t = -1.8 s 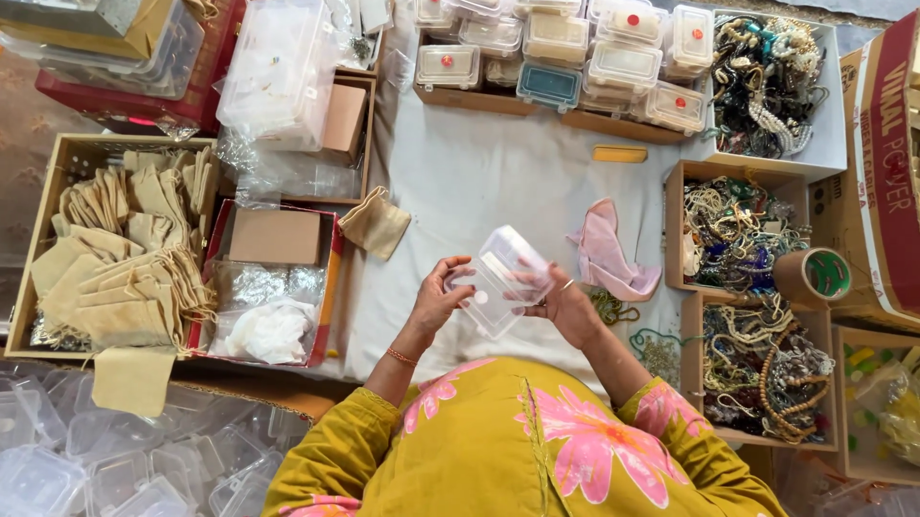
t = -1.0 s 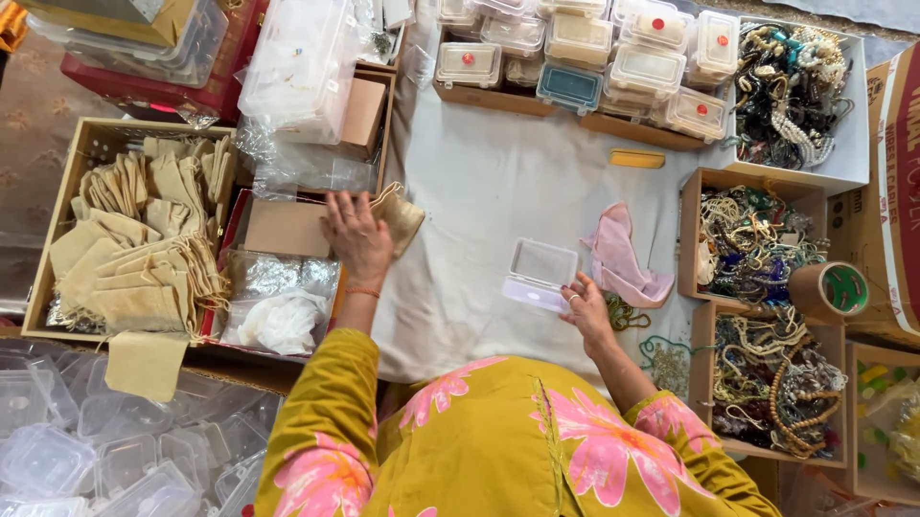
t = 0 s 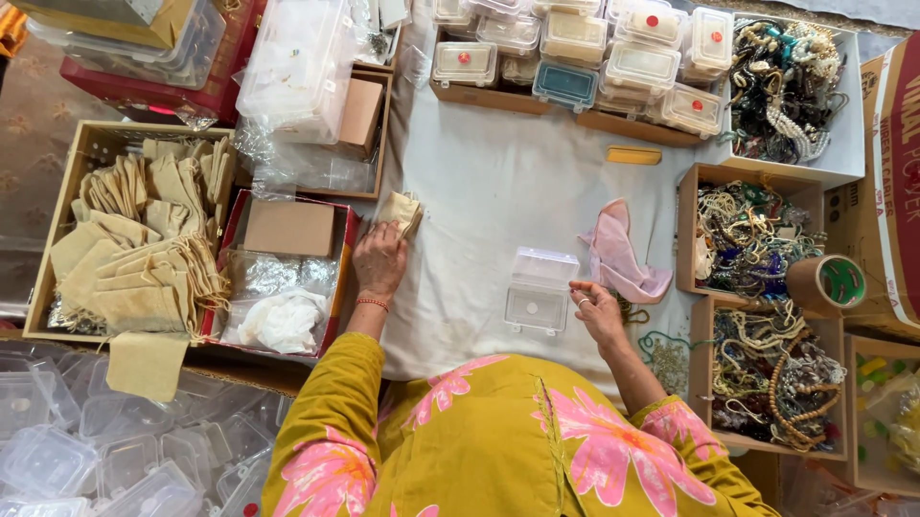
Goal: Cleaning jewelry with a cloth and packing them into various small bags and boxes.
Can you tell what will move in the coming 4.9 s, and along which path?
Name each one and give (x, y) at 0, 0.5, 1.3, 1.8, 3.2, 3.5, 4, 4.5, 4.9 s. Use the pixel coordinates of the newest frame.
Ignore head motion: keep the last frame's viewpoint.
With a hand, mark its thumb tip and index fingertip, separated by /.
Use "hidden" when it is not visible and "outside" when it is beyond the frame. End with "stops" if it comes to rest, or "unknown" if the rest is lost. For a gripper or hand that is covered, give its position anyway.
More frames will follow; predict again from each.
small clear plastic box with red sticker: (539, 293) (550, 286) (550, 286) (550, 286) (539, 267) stops
beige drawstring pouch: (398, 215) (402, 215) (542, 301) (575, 283) (567, 287) (561, 281) (528, 285) stops
left hand: (401, 238)/(394, 219) (398, 237)/(395, 221) (516, 285)/(527, 283) (510, 280)/(513, 258) (509, 261)/(506, 250) (507, 289)/(498, 265) (499, 284)/(495, 260) (511, 301)/(513, 290) (505, 267)/(501, 241)
right hand: (573, 293)/(569, 286) (572, 296)/(572, 287) (555, 298)/(550, 288) (584, 280)/(586, 271) (580, 292)/(579, 283) (575, 283)/(573, 274) (545, 280)/(548, 268) (543, 295)/(549, 293) (553, 293)/(554, 288)

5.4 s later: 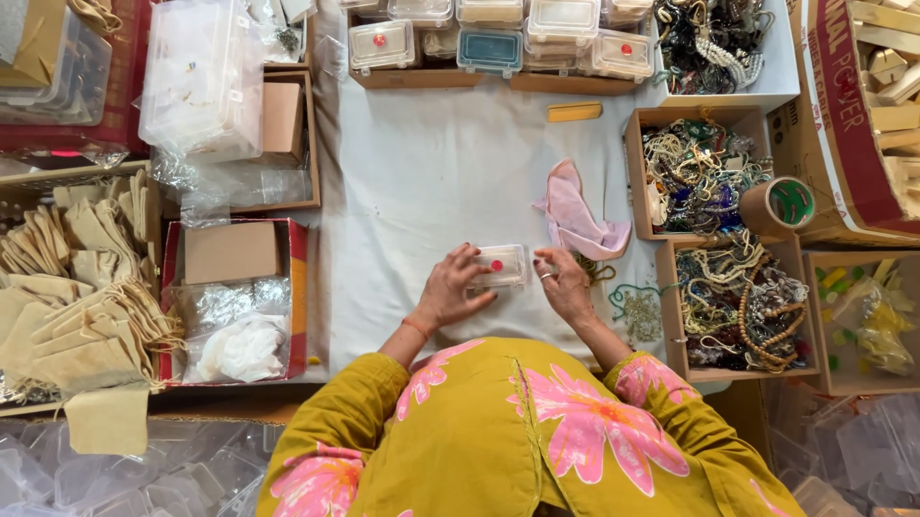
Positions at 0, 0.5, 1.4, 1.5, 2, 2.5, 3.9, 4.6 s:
small clear plastic box with red sticker: (497, 266) (497, 260) (493, 266) (493, 274) (488, 282) (497, 97) (493, 40) (493, 40)
pink cleaning cloth: (578, 217) (578, 217) (578, 217) (578, 217) (578, 217) (578, 217) (572, 259) (549, 273)
left hand: (488, 289)/(487, 264) (474, 275)/(480, 252) (473, 283)/(480, 253) (475, 291)/(480, 264) (421, 253)/(414, 234) (423, 260)/(415, 238) (433, 255)/(425, 236) (444, 276)/(436, 252)
right hand: (536, 262)/(536, 252) (521, 275)/(522, 246) (509, 271)/(512, 248) (519, 261)/(526, 248) (510, 275)/(511, 261) (525, 95)/(525, 82) (537, 290)/(531, 271) (585, 304)/(584, 283)

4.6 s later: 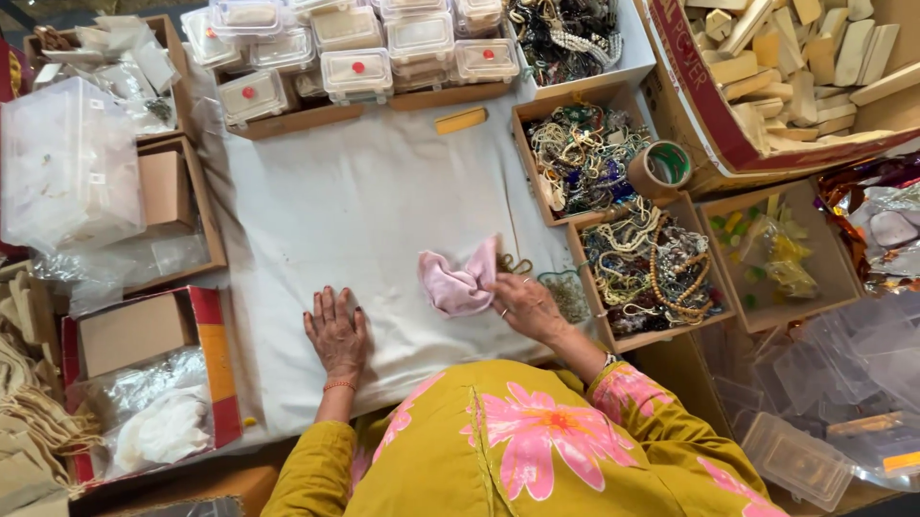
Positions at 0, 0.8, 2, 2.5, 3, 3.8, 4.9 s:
brown wooden bead necklace: (677, 281) (677, 281) (709, 227) (729, 248) (715, 253) (696, 258) (668, 278)
white and brown beaded necklace: hidden hidden (595, 243) (592, 249) (600, 251) (612, 253) (659, 222)
right hand: (493, 305)/(489, 286) (625, 269)/(608, 252) (782, 187)/(798, 161) (833, 223)/(801, 215) unknown

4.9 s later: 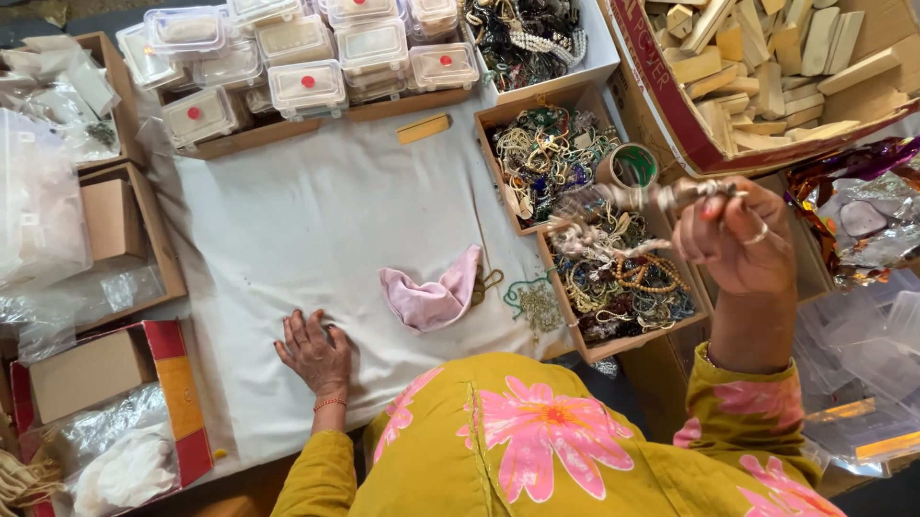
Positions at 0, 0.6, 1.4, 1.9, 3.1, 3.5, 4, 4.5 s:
pink cleaning cloth: (431, 296) (431, 296) (431, 296) (431, 296) (378, 269) (406, 261) (360, 266) (322, 309)
white and brown beaded necklace: (618, 223) (510, 279) (442, 317) (350, 273) (334, 295) (334, 289) (331, 289) (342, 279)
left hand: (330, 330)/(319, 313) (481, 334)/(478, 293) (343, 354)/(341, 343) (330, 343)/(314, 321) (305, 366)/(298, 359) (302, 357)/(295, 350) (296, 357)/(290, 349) (291, 352)/(283, 350)
right hand: (709, 193)/(691, 201) (480, 324)/(469, 315) (544, 256)/(541, 261) (419, 271)/(415, 248) (396, 288)/(382, 266) (425, 293)/(410, 265) (370, 310)/(357, 286) (348, 331)/(323, 323)

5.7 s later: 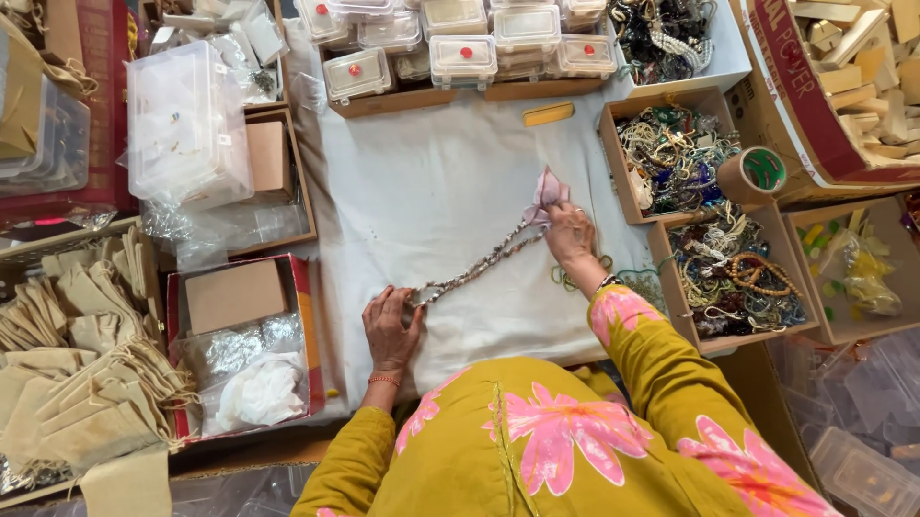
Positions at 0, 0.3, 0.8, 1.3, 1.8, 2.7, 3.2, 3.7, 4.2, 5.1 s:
pink cleaning cloth: (548, 198) (443, 254) (522, 209) (458, 250) (482, 229) (485, 253) (470, 293) (543, 230) (486, 242) (505, 215)
white and brown beaded necklace: (482, 264) (496, 249) (475, 265) (497, 253) (476, 264) (517, 251) (510, 269) (469, 272) (461, 265) (468, 260)
left hand: (419, 307)/(407, 290) (418, 307)/(408, 291) (419, 305)/(409, 300) (417, 305)/(409, 303) (417, 308)/(410, 309) (412, 308)/(408, 298) (448, 308)/(461, 266) (426, 305)/(413, 306) (414, 296)/(408, 278) (414, 296)/(409, 287)
right hand: (551, 217)/(541, 206) (468, 274)/(442, 256) (539, 224)/(532, 211) (475, 275)/(466, 264) (482, 255)/(486, 246) (508, 273)/(498, 269) (498, 295)/(489, 286) (550, 229)/(546, 224) (503, 263)/(492, 252) (535, 246)/(507, 230)

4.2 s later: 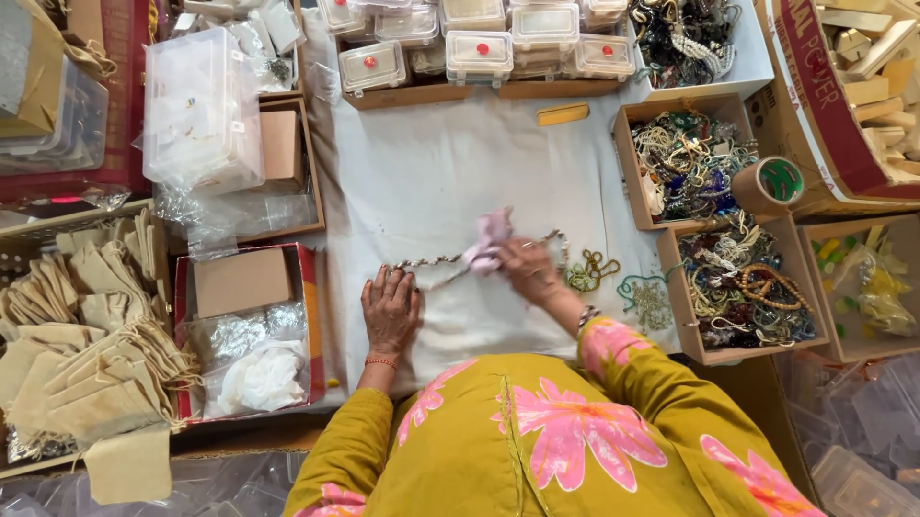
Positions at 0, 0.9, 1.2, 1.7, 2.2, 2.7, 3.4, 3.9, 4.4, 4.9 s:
pink cleaning cloth: (489, 241) (510, 215) (519, 208) (499, 240) (563, 233) (491, 289) (451, 250) (524, 209) (484, 234) (438, 262)
white and brown beaded necklace: (463, 263) (471, 259) (474, 258) (466, 258) (475, 251) (480, 247) (481, 243) (466, 259) (474, 256) (484, 250)
right hand: (506, 262)/(495, 251) (539, 247)/(512, 229) (542, 228)/(541, 224) (538, 246)/(534, 236) (571, 238)/(572, 228) (495, 307)/(489, 277) (462, 276)/(447, 258) (533, 225)/(523, 214) (506, 255)/(486, 247) (461, 278)/(443, 270)

